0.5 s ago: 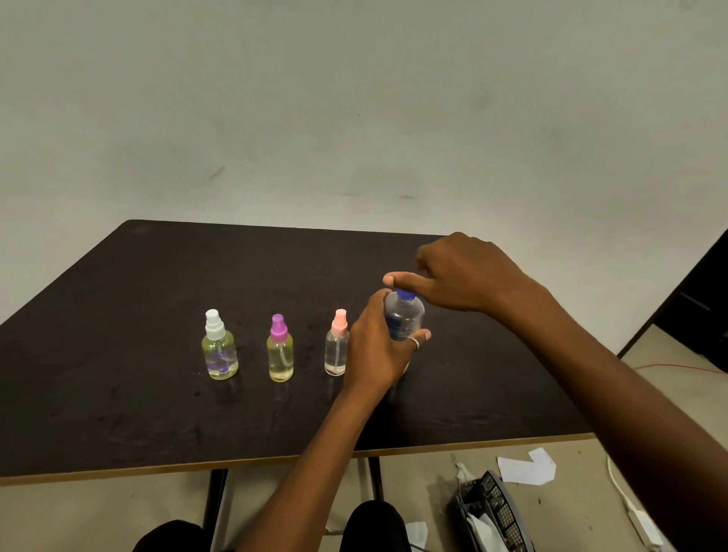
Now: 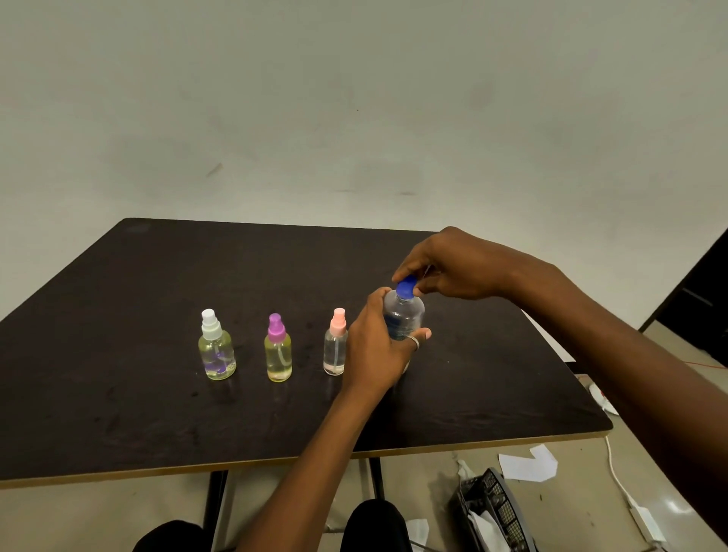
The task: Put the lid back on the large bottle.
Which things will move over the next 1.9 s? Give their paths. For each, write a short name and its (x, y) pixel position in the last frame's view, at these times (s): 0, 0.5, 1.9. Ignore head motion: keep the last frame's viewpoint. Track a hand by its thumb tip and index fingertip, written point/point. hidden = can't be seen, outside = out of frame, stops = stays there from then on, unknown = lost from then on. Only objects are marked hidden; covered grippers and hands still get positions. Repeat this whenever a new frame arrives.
right hand: (415, 289)/(393, 278) (408, 290)/(393, 276) (402, 288)/(411, 288)

